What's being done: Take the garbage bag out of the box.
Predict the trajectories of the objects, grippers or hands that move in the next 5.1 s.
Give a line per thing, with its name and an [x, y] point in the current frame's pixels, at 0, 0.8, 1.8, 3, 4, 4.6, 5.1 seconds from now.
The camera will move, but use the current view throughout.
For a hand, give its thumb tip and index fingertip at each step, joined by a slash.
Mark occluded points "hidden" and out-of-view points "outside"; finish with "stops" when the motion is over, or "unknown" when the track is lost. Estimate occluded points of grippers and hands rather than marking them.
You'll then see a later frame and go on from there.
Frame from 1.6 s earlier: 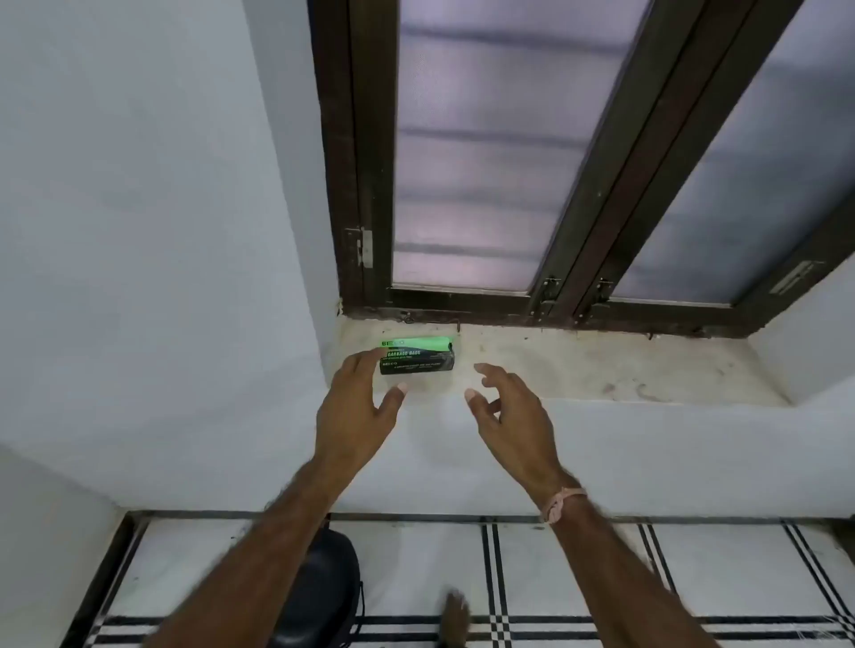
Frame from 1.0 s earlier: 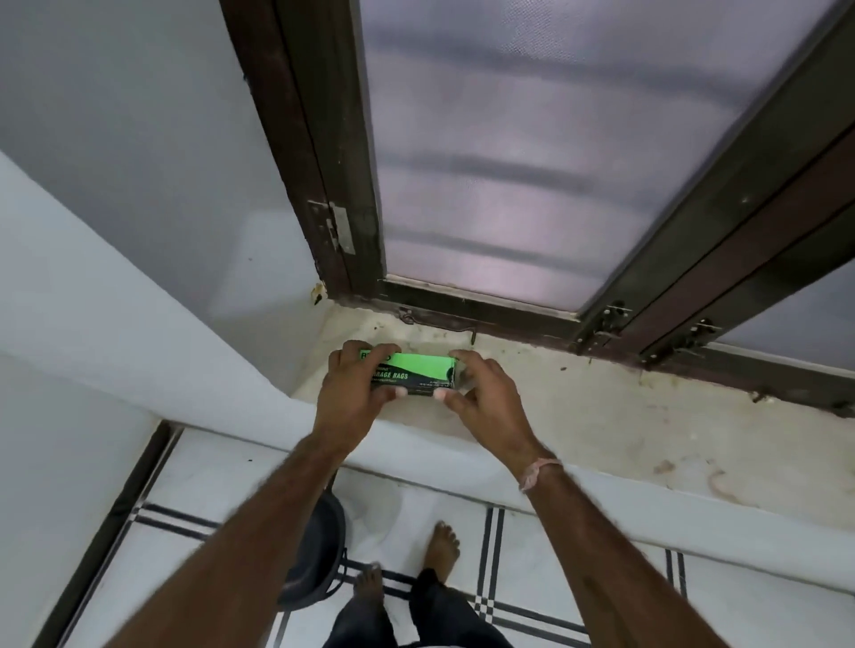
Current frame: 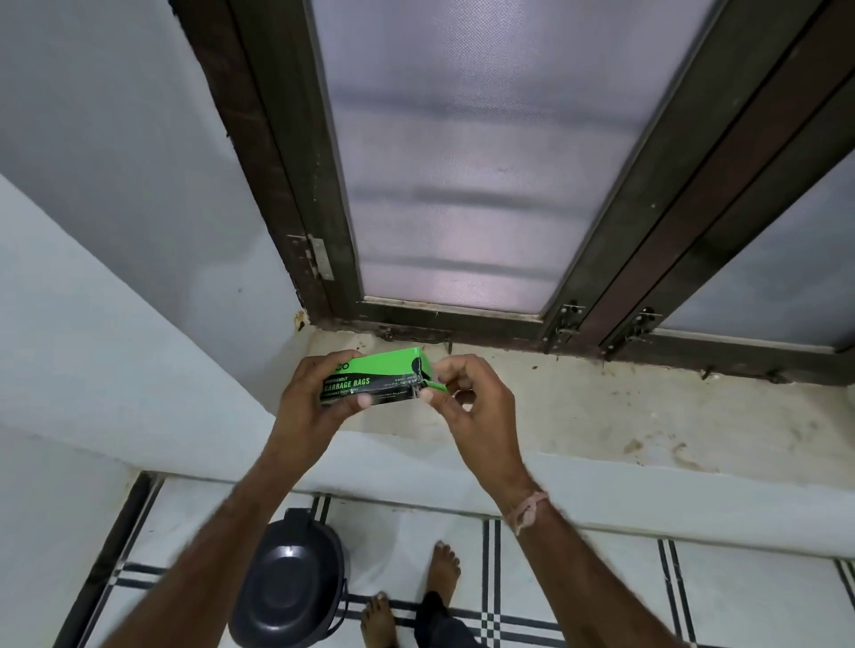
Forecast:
green and black garbage bag box: [373, 377] [387, 377] [369, 388] [357, 388] stops
roll of black garbage bags: hidden hidden [438, 371] [395, 427] [372, 435] stops
left hand: [369, 399]/[364, 354] [374, 393]/[385, 345] [374, 392]/[358, 354] [388, 369]/[423, 382] [364, 375]/[405, 390] [360, 382]/[409, 391] [362, 383]/[408, 392]
right hand: [423, 390]/[433, 373] [420, 398]/[426, 369] [458, 383]/[460, 378] [411, 358]/[403, 372] [434, 374]/[412, 382] [423, 379]/[403, 397] [428, 389]/[413, 395]

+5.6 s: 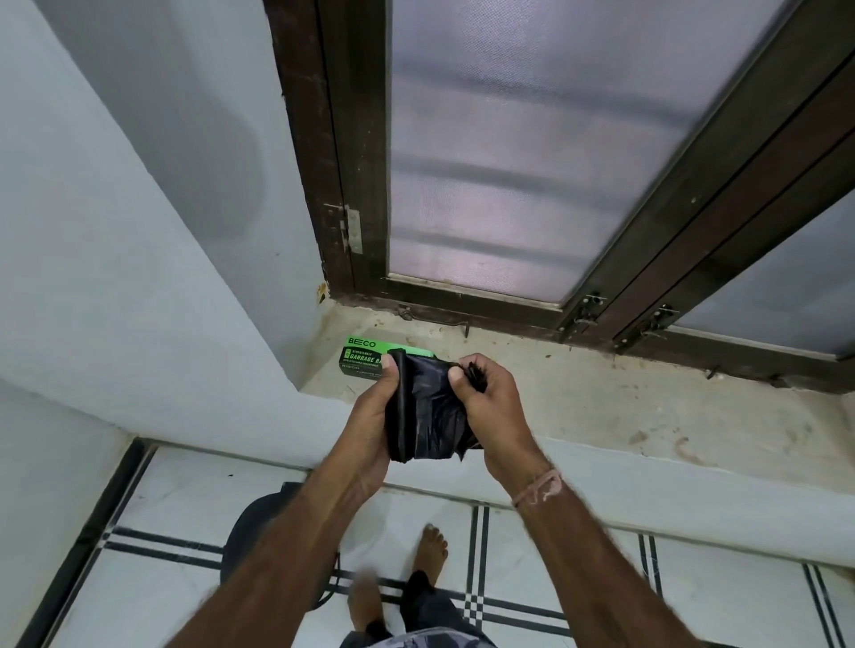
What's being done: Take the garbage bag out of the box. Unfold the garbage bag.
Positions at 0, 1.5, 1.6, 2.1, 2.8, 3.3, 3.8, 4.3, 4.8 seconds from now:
green and black garbage bag box: [387, 362] [387, 362] [387, 362] [387, 362] [387, 362] [387, 362] [390, 361] [385, 337] [387, 347]
roll of black garbage bags: [398, 406] [402, 413] [407, 412] [409, 408] [369, 388] [412, 379] [478, 356] [474, 366] [480, 355]
black garbage bag: [448, 406] [446, 407] [448, 406] [443, 402] [483, 402] [456, 464] [505, 436] [523, 427] [510, 437]
left hand: [392, 357]/[435, 372] [406, 362]/[423, 366] [406, 362]/[424, 366] [402, 359]/[418, 360] [383, 343]/[389, 361] [388, 356]/[404, 350] [407, 384]/[405, 344] [408, 361]/[398, 321] [411, 370]/[402, 332]
right hand: [453, 370]/[449, 384] [430, 367]/[430, 372] [430, 367]/[431, 372] [428, 361]/[426, 365] [469, 368]/[466, 371] [417, 392]/[411, 383] [495, 361]/[490, 356] [489, 366]/[484, 352] [498, 357]/[496, 349]

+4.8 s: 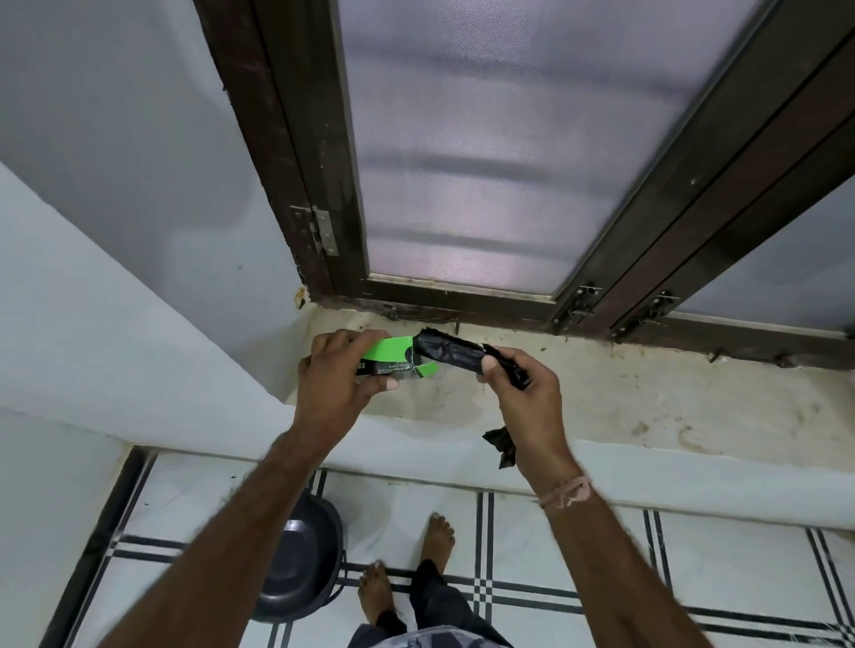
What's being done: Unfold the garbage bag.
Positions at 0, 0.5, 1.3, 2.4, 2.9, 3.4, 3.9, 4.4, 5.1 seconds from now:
green and black garbage bag box: [369, 355] [375, 365] [391, 363] [395, 372] [384, 362] [396, 353] stops
roll of black garbage bags: [469, 357] [448, 365] hidden hidden hidden hidden hidden hidden hidden
black garbage bag: [504, 442] [504, 436] [478, 410] [490, 403] [470, 409] [453, 416] [326, 497] outside outside
left hand: [397, 377]/[385, 336] [404, 388]/[393, 344] [421, 385]/[408, 343] [421, 389]/[413, 349] [410, 385]/[404, 343] [427, 380]/[403, 364] [319, 461]/[334, 470] outside outside
right hand: [487, 358]/[486, 350] [472, 360]/[460, 356] [443, 367]/[447, 350] [450, 369]/[447, 372] [441, 366]/[436, 359] [459, 356]/[430, 368] [324, 417]/[292, 440] outside outside

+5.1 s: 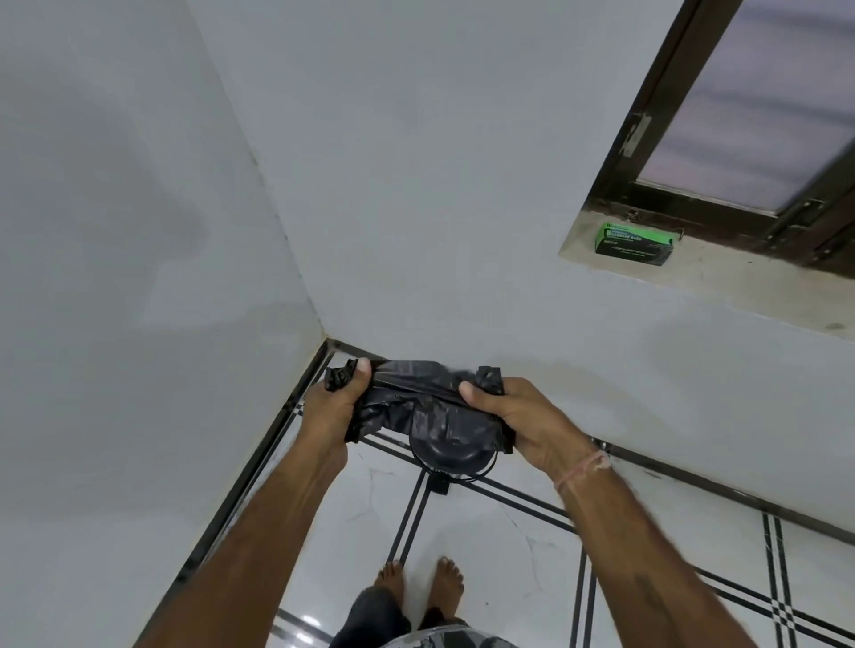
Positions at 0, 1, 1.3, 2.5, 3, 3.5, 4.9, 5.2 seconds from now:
black garbage bag: [418, 401] [413, 395] [404, 394] [391, 399] [398, 371] [407, 389] [461, 367] [457, 379]
left hand: [370, 359]/[373, 373] [391, 341]/[398, 354] [381, 345]/[390, 349] [401, 354]/[377, 370] [383, 339]/[389, 354] [352, 349]/[365, 368] [397, 326]/[427, 345] [420, 340]/[430, 363]
right hand: [458, 388]/[456, 392] [436, 343]/[430, 350] [426, 360]/[424, 365] [421, 347]/[432, 353] [422, 348]/[417, 359] [495, 346]/[478, 364] [514, 327]/[493, 334] [480, 328]/[473, 340]

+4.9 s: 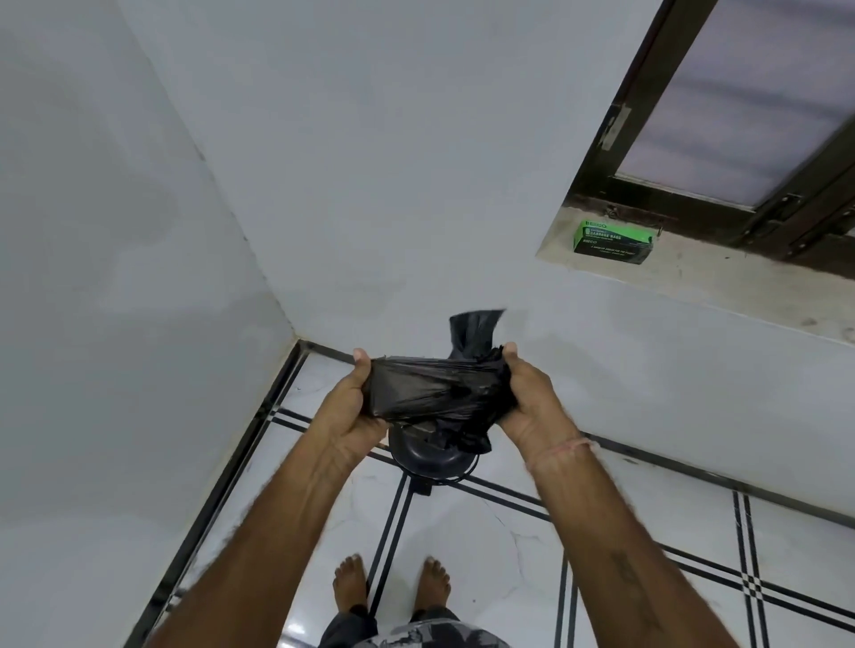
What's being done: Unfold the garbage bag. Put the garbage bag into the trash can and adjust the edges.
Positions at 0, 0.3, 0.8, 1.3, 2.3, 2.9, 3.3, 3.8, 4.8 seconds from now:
black garbage bag: [442, 389] [438, 404] [455, 400] [433, 415] [426, 293] [369, 403] [363, 379] [376, 388] [426, 426]
left hand: [369, 347]/[404, 366] [396, 364]/[408, 384] [414, 397]/[429, 413] [392, 391]/[396, 379] [355, 274]/[389, 275] [301, 368]/[346, 391] [297, 332]/[339, 343] [321, 367]/[353, 375] [409, 420]/[405, 398]
right hand: [498, 342]/[475, 351] [461, 349]/[454, 359] [481, 347]/[475, 350] [449, 370]/[448, 405] [472, 280]/[467, 253] [404, 384]/[400, 393] [411, 355]/[402, 364] [420, 384]/[412, 383] [446, 432]/[454, 417]

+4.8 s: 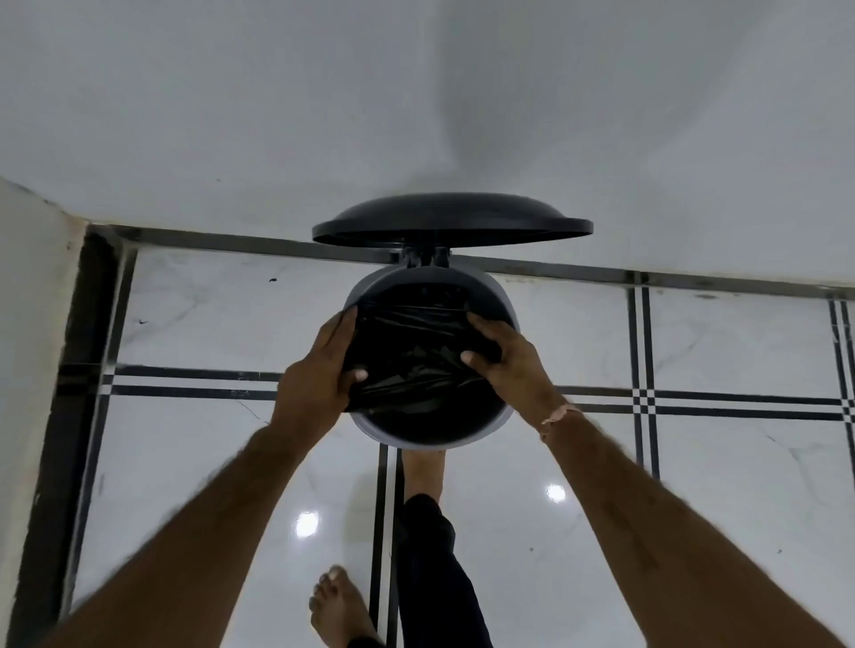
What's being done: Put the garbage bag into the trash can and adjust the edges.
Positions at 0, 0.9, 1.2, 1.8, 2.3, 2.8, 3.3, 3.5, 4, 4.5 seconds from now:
black garbage bag: [418, 357] [427, 333] [427, 301] [433, 311] [435, 311] [433, 303] [430, 302] [425, 314] [434, 316] [434, 320]
left hand: [377, 362]/[352, 309] [349, 313]/[354, 310] [353, 266]/[349, 273] [349, 275]/[345, 283] [351, 277]/[349, 284] [356, 259]/[352, 274] [364, 273]/[357, 287] [351, 311]/[354, 313] [337, 348]/[340, 331] [326, 368]/[358, 358]
right hand: [463, 358]/[468, 320] [489, 321]/[484, 293] [490, 285]/[490, 264] [492, 306]/[502, 291] [506, 301]/[502, 290] [503, 276]/[503, 270] [496, 288]/[499, 300] [506, 320]/[500, 323] [526, 348]/[531, 333] [539, 389]/[510, 375]

